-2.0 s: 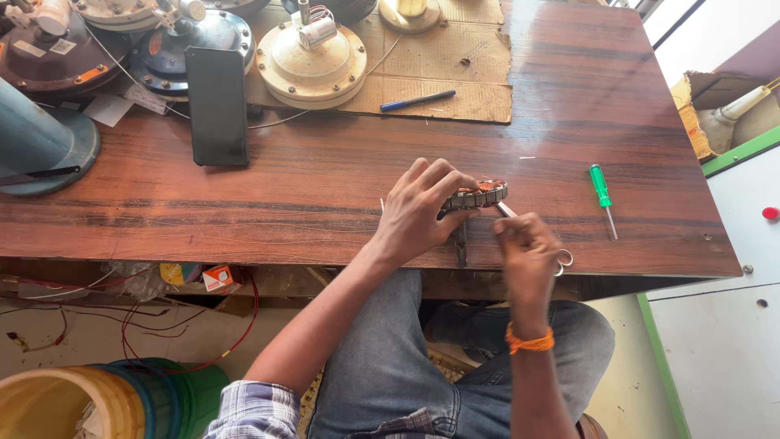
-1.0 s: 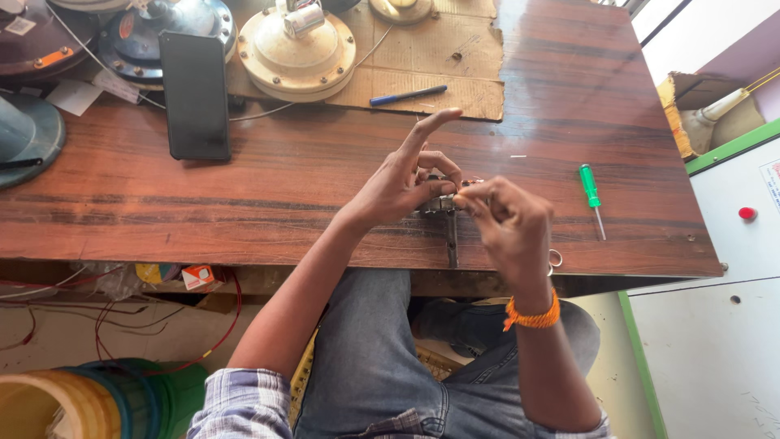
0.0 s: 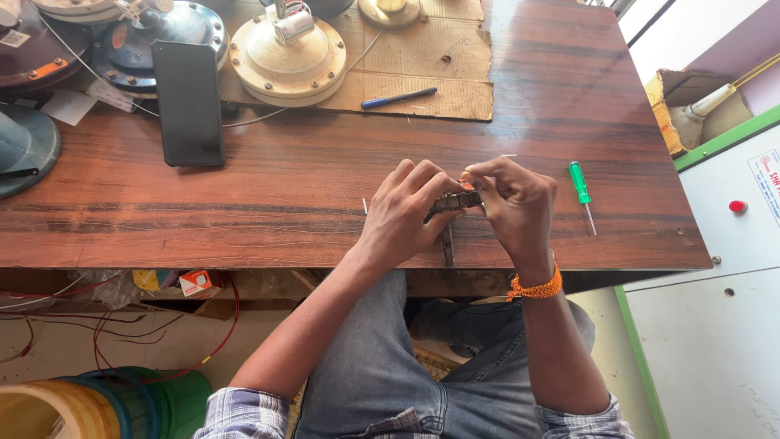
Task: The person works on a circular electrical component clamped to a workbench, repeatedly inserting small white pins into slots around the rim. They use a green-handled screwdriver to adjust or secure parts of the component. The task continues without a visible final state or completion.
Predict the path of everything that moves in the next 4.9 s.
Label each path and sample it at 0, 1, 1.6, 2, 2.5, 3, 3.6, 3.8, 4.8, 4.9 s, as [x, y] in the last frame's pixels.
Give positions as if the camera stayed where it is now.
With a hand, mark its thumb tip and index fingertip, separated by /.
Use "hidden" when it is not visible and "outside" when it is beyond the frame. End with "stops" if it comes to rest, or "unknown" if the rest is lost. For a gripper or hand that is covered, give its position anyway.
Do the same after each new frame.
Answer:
left hand: [464, 212]/[457, 187] [470, 212]/[453, 188] [463, 213]/[454, 188] [477, 225]/[461, 189] [465, 214]/[463, 188] [462, 213]/[457, 190] [459, 192]/[446, 105] [450, 195]/[452, 117] [448, 222]/[455, 185] [459, 214]/[463, 182]
right hand: [469, 171]/[469, 168] [507, 223]/[509, 222] [480, 161]/[482, 158] [508, 190]/[503, 190] [516, 226]/[511, 221] [487, 169]/[491, 168] [466, 181]/[466, 173] [461, 209]/[465, 204] [450, 223]/[450, 208] [456, 221]/[459, 216]

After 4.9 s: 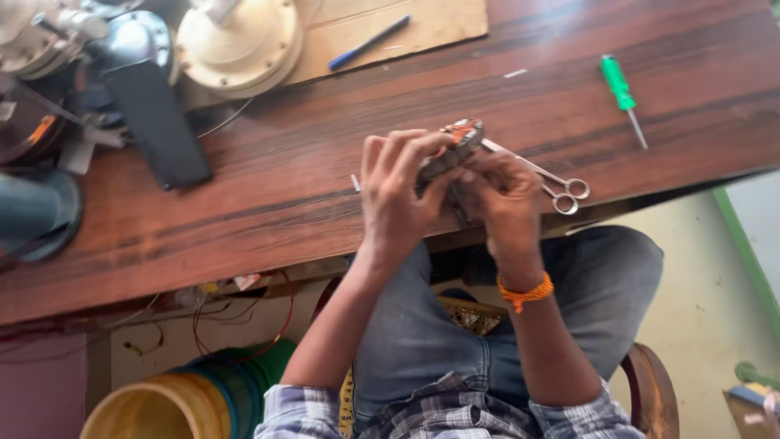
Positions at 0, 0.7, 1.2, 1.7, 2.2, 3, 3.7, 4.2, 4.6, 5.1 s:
circular motor stator with copper windings and shaft: [451, 149] [435, 160] [443, 160] [436, 158] [449, 155] [436, 163] [443, 157] [444, 159] [438, 161] [443, 156]
left hand: [456, 169]/[448, 133] [452, 167]/[436, 144] [459, 176]/[437, 147] [425, 152]/[395, 69] [459, 175]/[451, 142] [437, 150]/[400, 66] [451, 178]/[444, 128] [457, 169]/[448, 147] [438, 147]/[412, 89] [432, 154]/[429, 85]
right hand: [463, 172]/[466, 165] [457, 124]/[448, 120] [451, 110]/[449, 110] [437, 170]/[438, 163] [485, 160]/[490, 163] [437, 109]/[437, 106] [468, 184]/[471, 187] [470, 127]/[472, 128] [439, 103]/[441, 100] [452, 176]/[458, 176]

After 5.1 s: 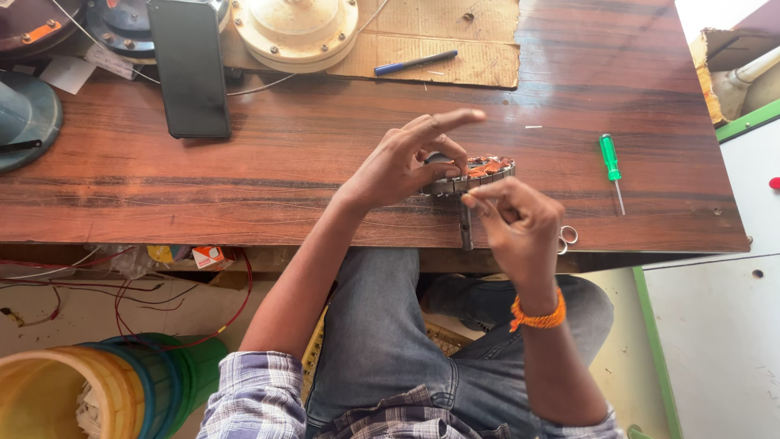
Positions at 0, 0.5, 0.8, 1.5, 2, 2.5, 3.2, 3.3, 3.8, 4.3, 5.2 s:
circular motor stator with copper windings and shaft: [469, 177] [477, 178] [480, 178] [467, 182] [474, 177] [480, 178] [463, 187] [458, 186] [469, 181] [473, 187] [460, 192]
left hand: [458, 174]/[478, 112] [488, 204]/[493, 159] [486, 194]/[479, 173] [481, 165]/[468, 85] [472, 191]/[489, 132] [481, 195]/[478, 170] [472, 175]/[454, 72] [467, 179]/[454, 76] [470, 204]/[487, 155] [479, 203]/[471, 179] [465, 183]/[461, 78]
right hand: [471, 198]/[477, 199] [501, 216]/[506, 220] [535, 166]/[550, 169] [480, 132]/[481, 128] [470, 211]/[479, 218] [521, 177]/[524, 173] [475, 148]/[483, 147] [471, 174]/[479, 172] [468, 217]/[472, 217] [512, 173]/[514, 173] [477, 171]/[490, 170]

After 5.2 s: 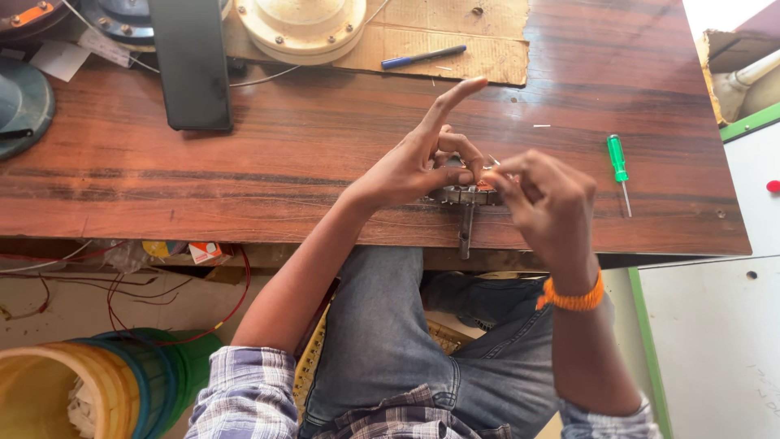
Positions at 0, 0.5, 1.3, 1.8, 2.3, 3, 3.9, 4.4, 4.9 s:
circular motor stator with copper windings and shaft: [468, 191] [477, 187] [476, 176] [469, 183] [477, 180] [478, 185] [476, 182] [489, 172] [482, 177]
left hand: [473, 182]/[472, 74] [482, 212]/[510, 144] [489, 195]/[488, 161] [478, 168]/[477, 75] [481, 210]/[499, 148] [494, 203]/[484, 157] [474, 203]/[491, 154] [495, 188]/[505, 157] [493, 194]/[498, 163]
right hand: [487, 170]/[500, 170] [477, 219]/[481, 223] [502, 139]/[510, 137] [488, 154]/[493, 153] [479, 211]/[482, 213] [497, 139]/[499, 142] [475, 209]/[480, 213] [529, 172]/[535, 174] [519, 150]/[524, 147]

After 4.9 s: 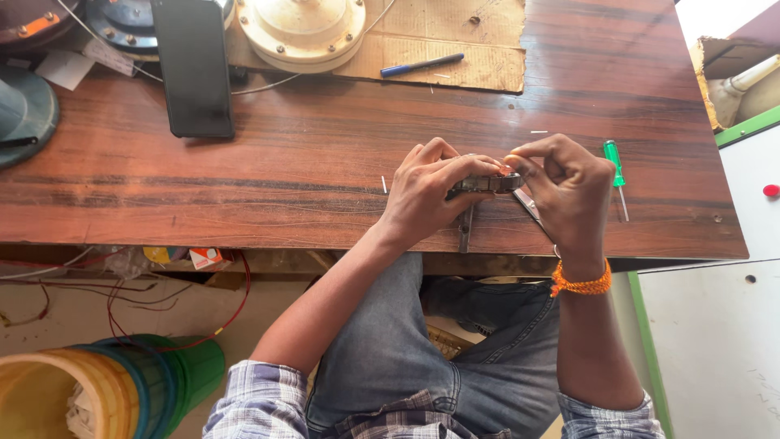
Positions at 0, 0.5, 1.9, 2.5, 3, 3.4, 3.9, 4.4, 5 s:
left hand: [491, 199]/[495, 168] [491, 200]/[488, 174] [496, 198]/[495, 173] [482, 161]/[464, 77] [476, 177]/[502, 142] [498, 199]/[496, 173] [488, 178]/[471, 105] [480, 173]/[488, 152] [494, 198]/[489, 176]
right hand: [516, 156]/[520, 153] [529, 152]/[539, 154] [541, 181]/[552, 186] [486, 134]/[490, 131] [469, 216]/[472, 219] [550, 185]/[558, 191] [498, 138]/[499, 140] [481, 213]/[487, 217] [547, 184]/[555, 184]

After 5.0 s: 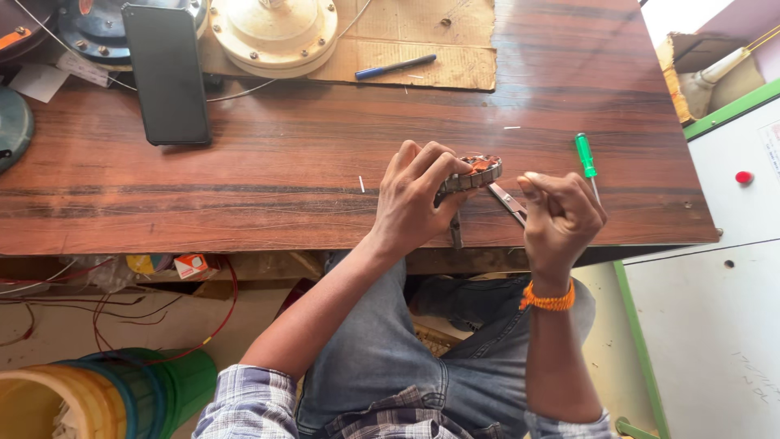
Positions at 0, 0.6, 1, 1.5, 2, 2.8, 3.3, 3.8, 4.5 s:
circular motor stator with copper windings and shaft: [467, 177] [453, 180] [460, 178] [472, 178] [455, 171] [470, 177] [465, 181] [449, 188] [479, 176]
left hand: [471, 192]/[464, 171] [461, 157]/[439, 80] [458, 170]/[467, 108] [469, 198]/[473, 170] [478, 189]/[456, 115] [478, 204]/[482, 149] [476, 197]/[467, 144] [463, 174]/[436, 76] [477, 196]/[493, 144]
right hand: [521, 177]/[529, 177] [466, 131]/[469, 127] [456, 199]/[465, 200] [521, 185]/[527, 192] [469, 127]/[469, 125] [494, 195]/[499, 201] [485, 145]/[483, 143] [472, 169]/[475, 165] [503, 183]/[510, 184]

